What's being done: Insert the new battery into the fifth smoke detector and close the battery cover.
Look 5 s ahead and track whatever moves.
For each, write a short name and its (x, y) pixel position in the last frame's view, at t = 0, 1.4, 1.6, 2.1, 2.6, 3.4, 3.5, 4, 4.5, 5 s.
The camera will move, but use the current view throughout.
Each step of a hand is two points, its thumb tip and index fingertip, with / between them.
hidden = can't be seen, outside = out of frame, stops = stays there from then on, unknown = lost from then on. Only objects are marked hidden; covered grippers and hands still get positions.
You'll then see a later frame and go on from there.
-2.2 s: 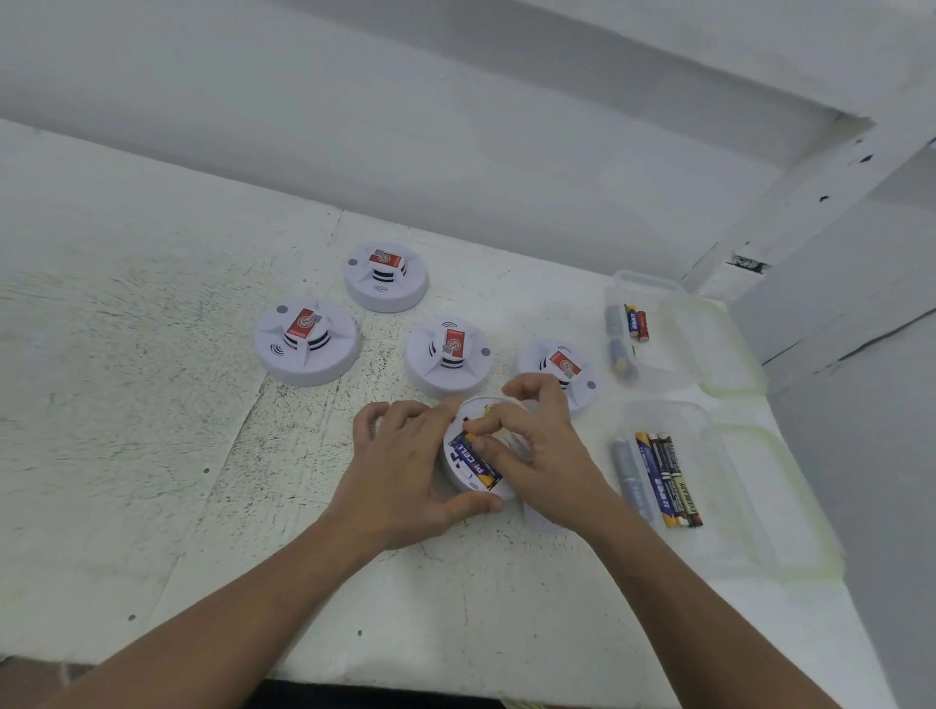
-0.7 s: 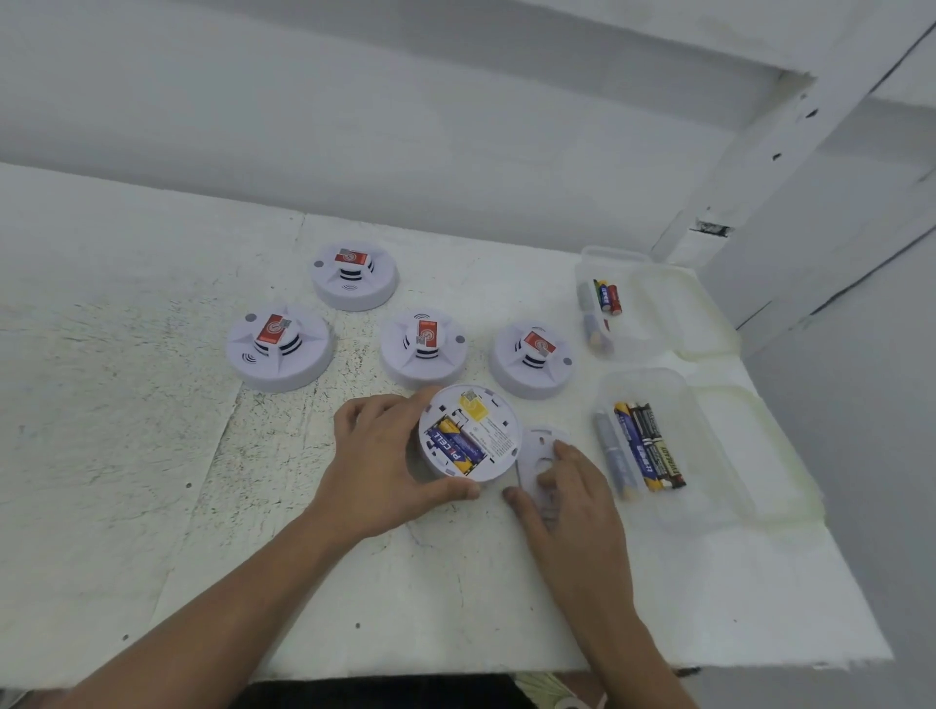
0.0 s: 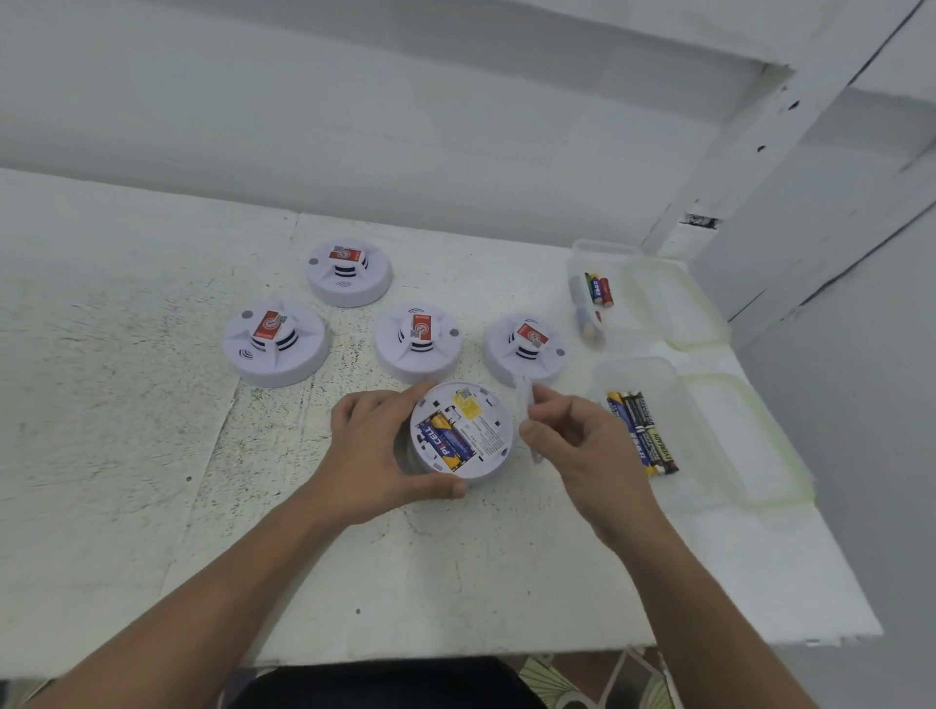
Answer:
white battery cover plate: (529, 417) (459, 432) (458, 432) (452, 430) (451, 428) (454, 429) (457, 432) (470, 436) stops
left hand: (473, 491)/(454, 388) (460, 493)/(454, 381) (462, 495)/(455, 378) (465, 503)/(456, 383) (474, 496)/(457, 382) (474, 493)/(458, 385) (472, 498)/(459, 385) (483, 495)/(469, 410) (486, 496)/(468, 393) (484, 499)/(470, 407)
right hand: (518, 427)/(520, 425) (490, 435)/(459, 430) (494, 434)/(438, 424) (462, 454)/(426, 434) (461, 455)/(432, 438) (459, 461)/(432, 435) (467, 461)/(443, 422) (485, 480)/(482, 406) (474, 481)/(485, 410) (499, 446)/(480, 386)

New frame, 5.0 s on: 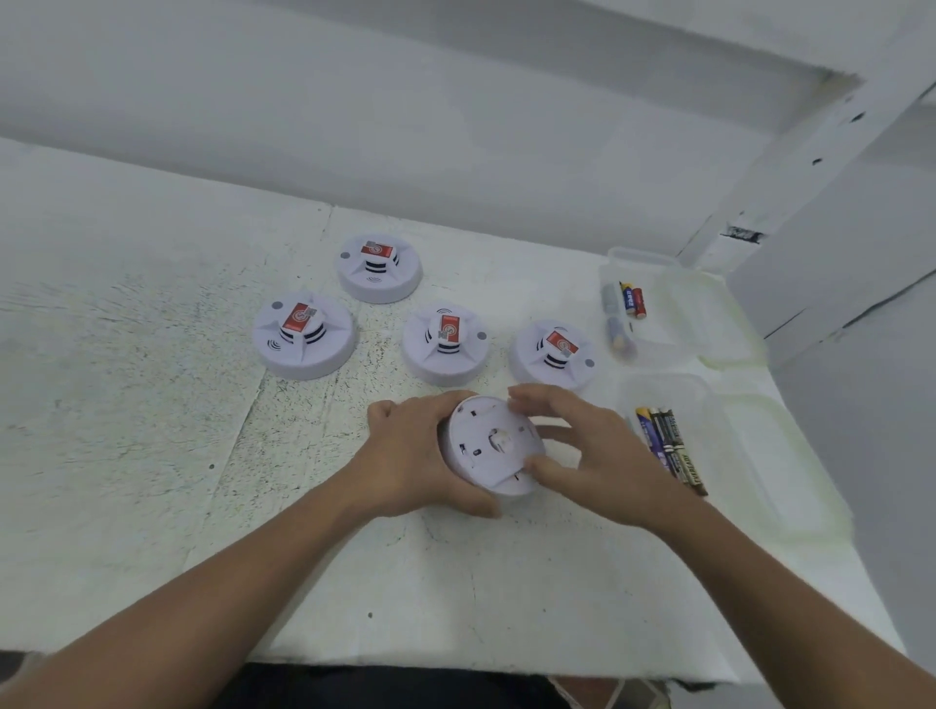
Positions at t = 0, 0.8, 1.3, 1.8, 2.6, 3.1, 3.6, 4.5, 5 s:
round white smoke detector: (490, 446) (476, 386) (470, 400) stops
left hand: (505, 511)/(495, 415) (434, 368)/(447, 424) (440, 424)/(448, 412) (434, 427)/(446, 412) (437, 438)/(452, 415) (444, 429)/(440, 360) stops
right hand: (523, 457)/(507, 394) (513, 387)/(493, 371) (511, 402)/(488, 387) (510, 406)/(489, 391) (512, 413)/(491, 395) (509, 416)/(501, 387) stops

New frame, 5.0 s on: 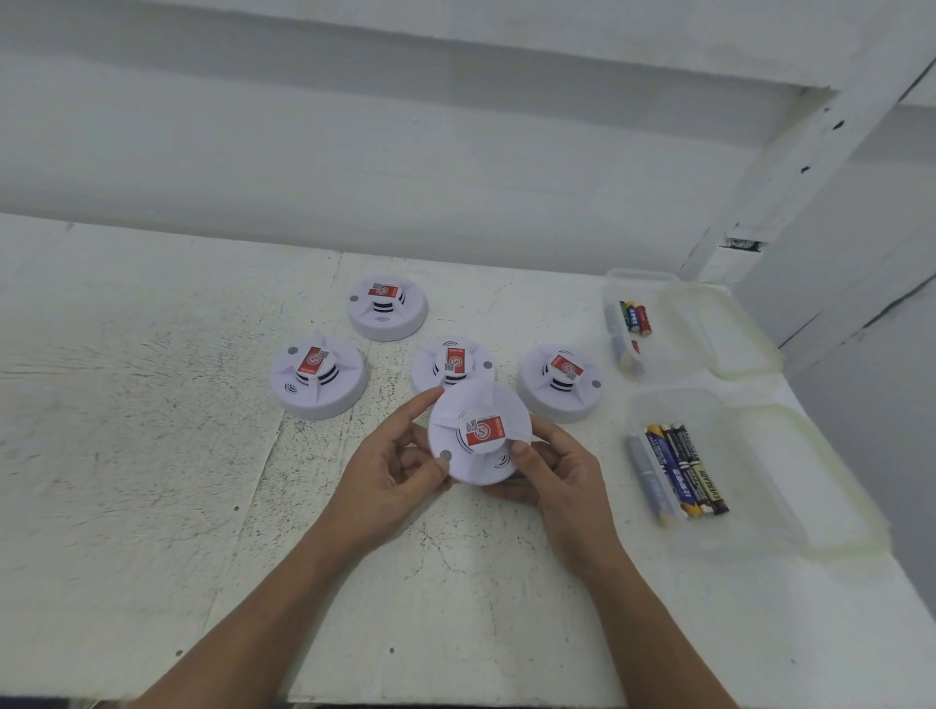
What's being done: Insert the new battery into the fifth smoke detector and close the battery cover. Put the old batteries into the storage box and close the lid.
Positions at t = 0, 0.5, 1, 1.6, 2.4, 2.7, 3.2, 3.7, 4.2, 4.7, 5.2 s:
round white smoke detector: (480, 431) (480, 432) (482, 407) (511, 297) (511, 309) (540, 313) stops
large clear green-rimmed lid: (804, 479) (804, 479) (804, 479) (804, 479) (804, 479) (804, 479) (804, 479) (825, 491) (885, 382) (705, 468) (699, 475)
left hand: (454, 457)/(446, 392) (454, 459)/(445, 391) (452, 428)/(451, 362) (497, 309)/(488, 268) (496, 302)/(481, 269) (540, 285)/(535, 265) (814, 415)/(818, 401) (836, 484)/(818, 423) (862, 369)/(830, 307) (691, 457)/(661, 395) (689, 460)/(640, 401)
right hand: (515, 443)/(507, 413) (515, 443)/(507, 413) (513, 420)/(513, 391) (525, 314)/(531, 295) (539, 305)/(551, 299) (592, 275)/(583, 262) (847, 399)/(838, 386) (857, 468)/(873, 474) outside (766, 455)/(781, 443) (764, 460)/(781, 428)

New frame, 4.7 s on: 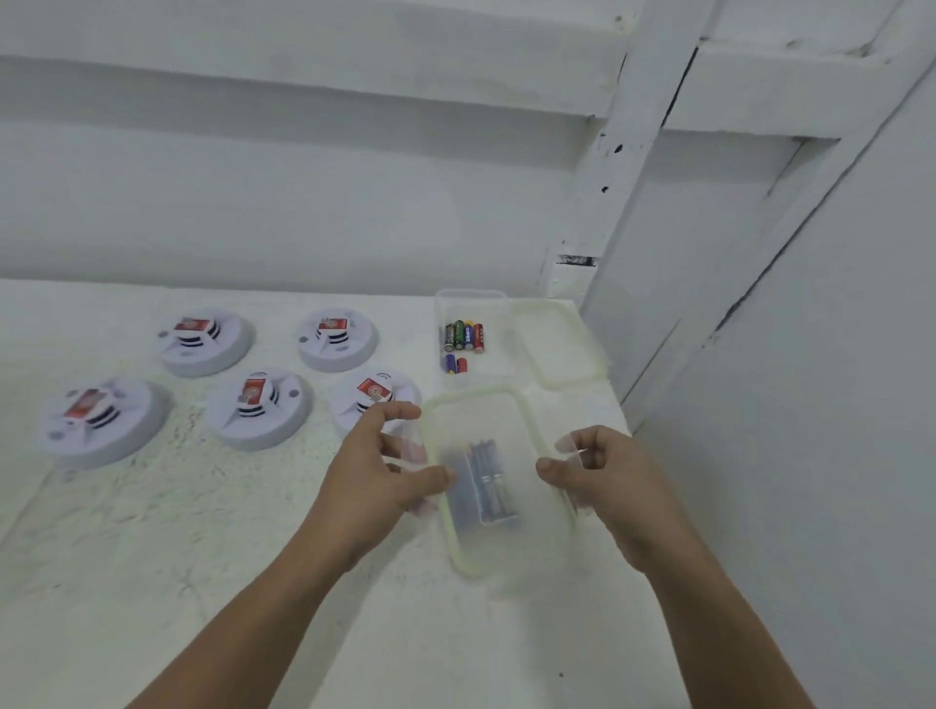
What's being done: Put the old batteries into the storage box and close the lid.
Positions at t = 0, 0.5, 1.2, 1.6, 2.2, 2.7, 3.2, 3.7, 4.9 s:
large clear green-rimmed lid: (493, 481) (490, 489) (488, 494) (495, 510) (497, 526) (498, 528) (495, 519) stops
small clear green-rimmed lid: (557, 344) (557, 344) (557, 344) (557, 344) (557, 344) (557, 344) (557, 344) (554, 345) (485, 332)
large clear box of long batteries: (487, 494) (487, 494) (486, 504) (493, 518) (494, 536) (495, 536) (493, 525) stops
left hand: (450, 472)/(425, 412) (449, 475)/(409, 419) (445, 478)/(436, 462) (457, 503)/(456, 399) (456, 501)/(480, 430) (475, 490)/(479, 421) (539, 398)/(533, 366) (565, 388)/(558, 378) (447, 321)/(422, 292)
right hand: (535, 463)/(554, 450) (531, 468)/(554, 434) (529, 469)/(523, 446) (501, 578)/(539, 442) (494, 621)/(537, 473) (512, 671)/(544, 480) (572, 389)/(574, 408) (583, 354)/(599, 367) (497, 312)/(520, 329)

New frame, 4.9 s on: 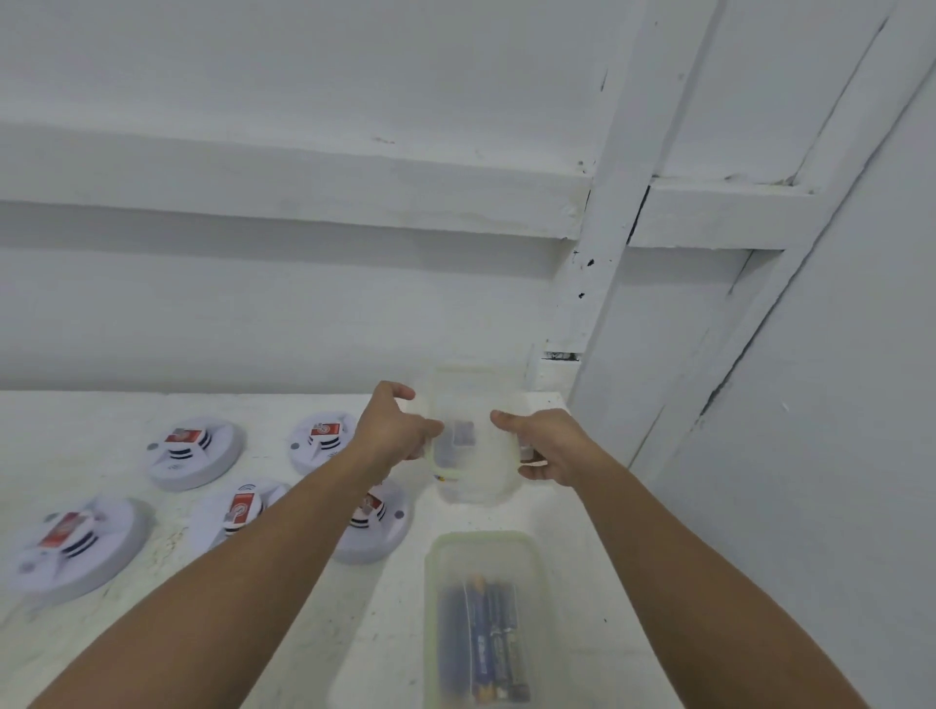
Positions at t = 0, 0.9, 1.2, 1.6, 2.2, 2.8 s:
left hand: (438, 427)/(414, 398) (438, 440)/(429, 436) (438, 442)/(422, 424) (473, 468)/(449, 413) (471, 484)/(434, 444) (474, 496)/(438, 442)
right hand: (487, 416)/(510, 431) (486, 428)/(525, 432) (486, 428)/(506, 436) (476, 380)/(475, 375) (476, 386)/(470, 394) (475, 387)/(472, 396)

